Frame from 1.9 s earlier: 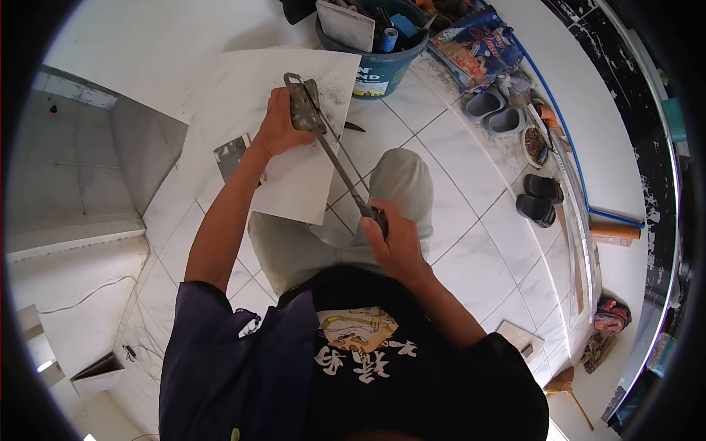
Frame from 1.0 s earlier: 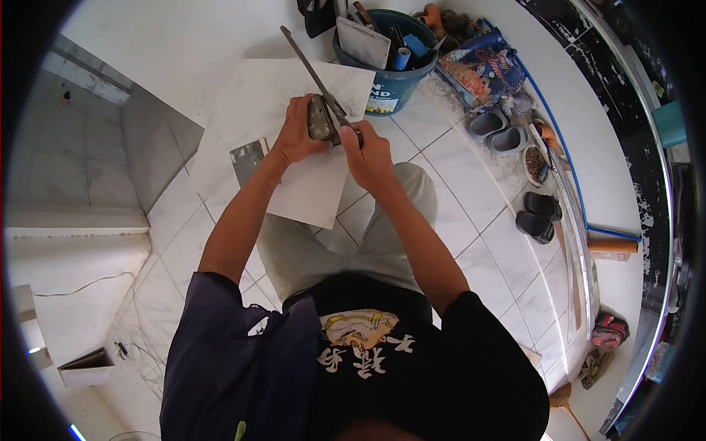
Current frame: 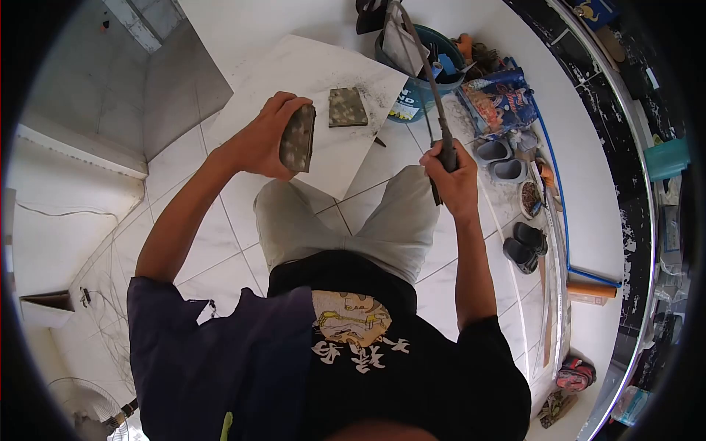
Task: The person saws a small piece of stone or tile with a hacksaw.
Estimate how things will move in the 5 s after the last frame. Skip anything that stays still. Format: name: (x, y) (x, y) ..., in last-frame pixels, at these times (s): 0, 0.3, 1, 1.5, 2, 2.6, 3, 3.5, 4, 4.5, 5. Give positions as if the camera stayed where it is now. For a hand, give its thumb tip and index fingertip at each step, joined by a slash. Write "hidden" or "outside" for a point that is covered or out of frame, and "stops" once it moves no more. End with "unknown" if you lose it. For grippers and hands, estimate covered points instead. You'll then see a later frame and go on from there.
metal hacksaw: (426, 83) (427, 76) (431, 132) (412, 130) (410, 123) (401, 130) (395, 129) (388, 126) (386, 125) (393, 123) (399, 122)
mottled dark stone tile piece: (297, 138) (337, 95) (359, 104) (349, 102) (348, 111) (348, 111) (352, 112) stops
narrow dark tile offcut: (436, 191) (419, 158) (407, 142) stops
left hand: (295, 173)/(318, 105) (355, 118)/(337, 74) (355, 118)/(358, 85) (352, 96)/(328, 73) (322, 104)/(309, 65) (339, 99)/(314, 65) (348, 127)/(351, 87) (361, 133)/(366, 104) (360, 132)/(367, 104) (340, 126)/(353, 88) (342, 125)/(351, 80)
right hand: (422, 155)/(429, 155) (426, 138)/(434, 136) (424, 190)/(424, 193) (410, 191)/(410, 195) (412, 190)/(409, 188) (418, 190)/(405, 188) (417, 187)/(399, 186) (408, 180)/(390, 181) (403, 182)/(387, 185) (410, 181)/(393, 185) (418, 182)/(399, 183)

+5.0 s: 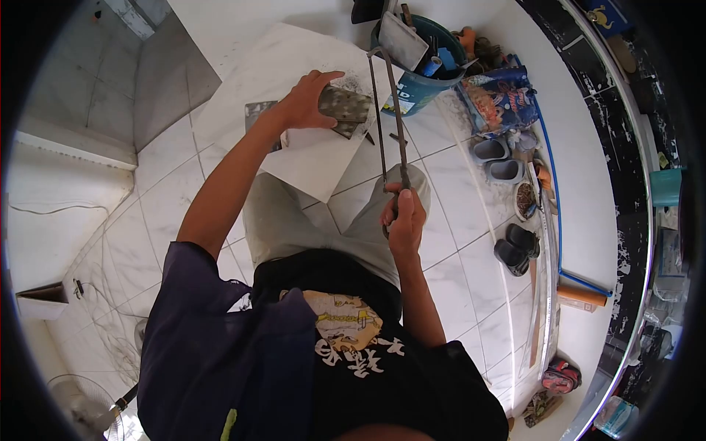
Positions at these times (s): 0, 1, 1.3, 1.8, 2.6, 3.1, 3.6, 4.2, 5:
metal hacksaw: (389, 123) (372, 122) (381, 117) (384, 122) (384, 123) (383, 121) (383, 121) (382, 123) (377, 92)
left hand: (330, 123)/(341, 75) (340, 126)/(351, 99) (348, 117)/(366, 92) (348, 119)/(367, 97) (355, 83)/(364, 81) (361, 116)/(363, 91) (365, 114)/(367, 90) (364, 112)/(367, 87) (362, 119)/(353, 86)
right hand: (407, 190)/(387, 189) (389, 181)/(374, 183) (395, 181)/(381, 182) (395, 183)/(381, 184) (392, 182)/(379, 184) (394, 183)/(379, 186) (394, 185)/(380, 186) (396, 188)/(382, 191) (389, 154)/(376, 161)

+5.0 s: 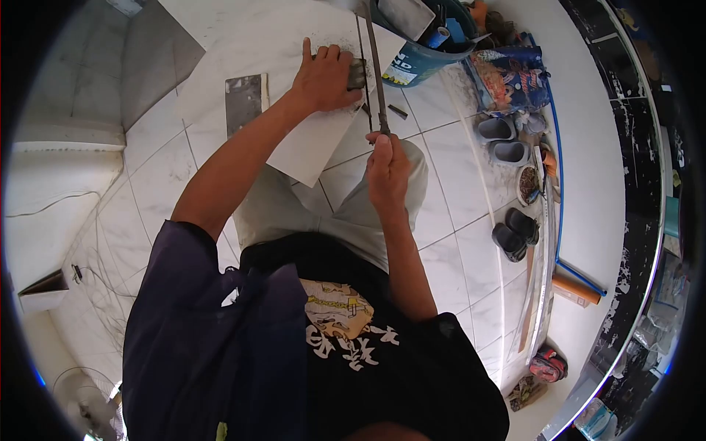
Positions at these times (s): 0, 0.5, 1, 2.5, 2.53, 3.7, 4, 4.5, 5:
metal hacksaw: (371, 66) (372, 58) (373, 64) (370, 49) (370, 45) (368, 29) (374, 84) (374, 74) (378, 100)
right hand: (382, 138)/(368, 144) (381, 126)/(368, 131) (384, 129)/(369, 132) (376, 103)/(367, 111) (376, 97)/(366, 106) (376, 90)/(365, 94) (385, 147)/(373, 148) (382, 141)/(372, 143) (391, 167)/(377, 164)

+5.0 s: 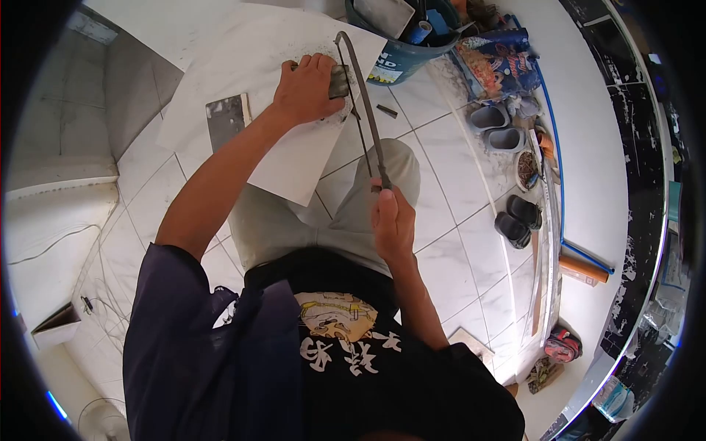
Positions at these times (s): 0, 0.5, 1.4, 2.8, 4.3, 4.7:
metal hacksaw: (363, 110) (363, 110) (350, 54) (353, 66) (401, 95) (383, 118)
right hand: (384, 180)/(369, 177) (383, 178)/(366, 176) (363, 124)/(356, 132) (355, 130)/(354, 128) (401, 186)/(385, 171) (385, 203)/(373, 189)

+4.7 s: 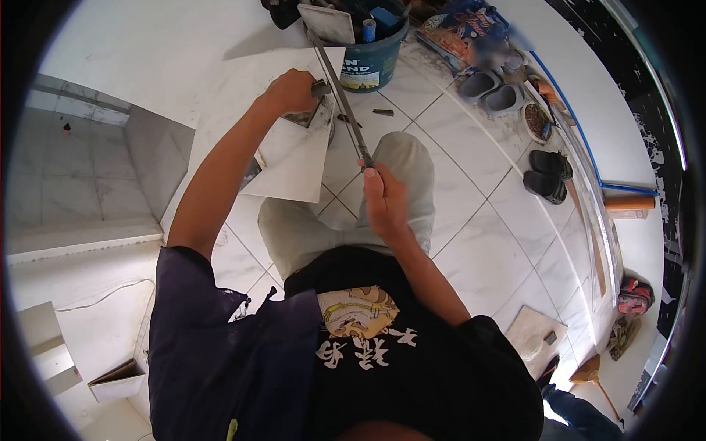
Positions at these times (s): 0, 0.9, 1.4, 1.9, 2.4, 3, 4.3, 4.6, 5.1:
metal hacksaw: (342, 101) (331, 85) (329, 77) (326, 68) (345, 87) (347, 103) (315, 67) (314, 79) (316, 81)
left hand: (310, 100)/(306, 90) (312, 97)/(311, 85) (312, 98)/(310, 85) (313, 96)/(309, 87) (306, 107)/(304, 73) (319, 113)/(310, 81) (306, 99)/(302, 86) (305, 96)/(301, 83) (305, 97)/(304, 80)
right hand: (368, 169)/(360, 165) (357, 132)/(347, 137) (350, 117)/(342, 124) (341, 98)/(332, 107) (380, 146)/(362, 149) (371, 159)/(359, 160) (343, 114)/(331, 119) (338, 125)/(332, 130) (338, 124)/(333, 131)

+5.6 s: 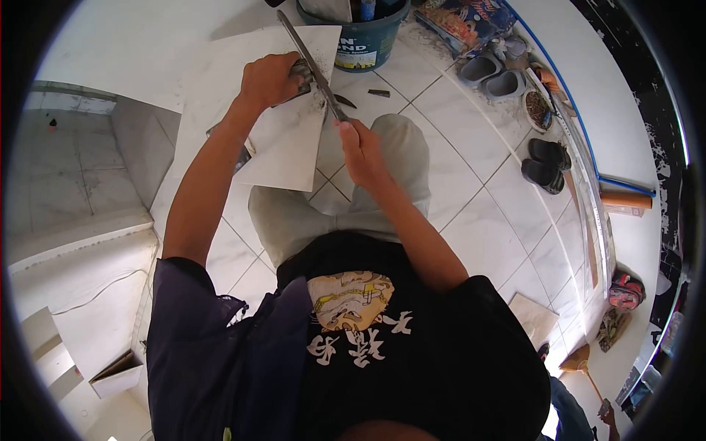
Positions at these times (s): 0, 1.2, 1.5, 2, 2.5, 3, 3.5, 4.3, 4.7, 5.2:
metal hacksaw: (314, 73) (362, 22) (372, 62) (369, 80) (356, 97) (358, 88) (356, 99) (338, 92) (329, 83) (325, 85)
mottled dark stone tile piece: (295, 73) (278, 76) (293, 70) (291, 76) (287, 79) (256, 75) (271, 75) (294, 73) stops
left hand: (297, 80)/(296, 61) (283, 63)/(281, 53) (295, 55)/(296, 41) (289, 99)/(277, 61) (297, 107)/(268, 68) (271, 108)/(234, 66) (283, 100)/(245, 57) (297, 94)/(287, 59) (304, 88)/(299, 62) (306, 90)/(303, 65)
right hand: (342, 122)/(336, 126) (384, 102)/(385, 94) (392, 152)/(393, 148) (391, 173)/(391, 170) (381, 184)/(381, 180) (383, 177)/(381, 175) (379, 183)/(378, 178) (369, 163)/(368, 155) (362, 140)/(354, 141) (357, 141)/(352, 143)

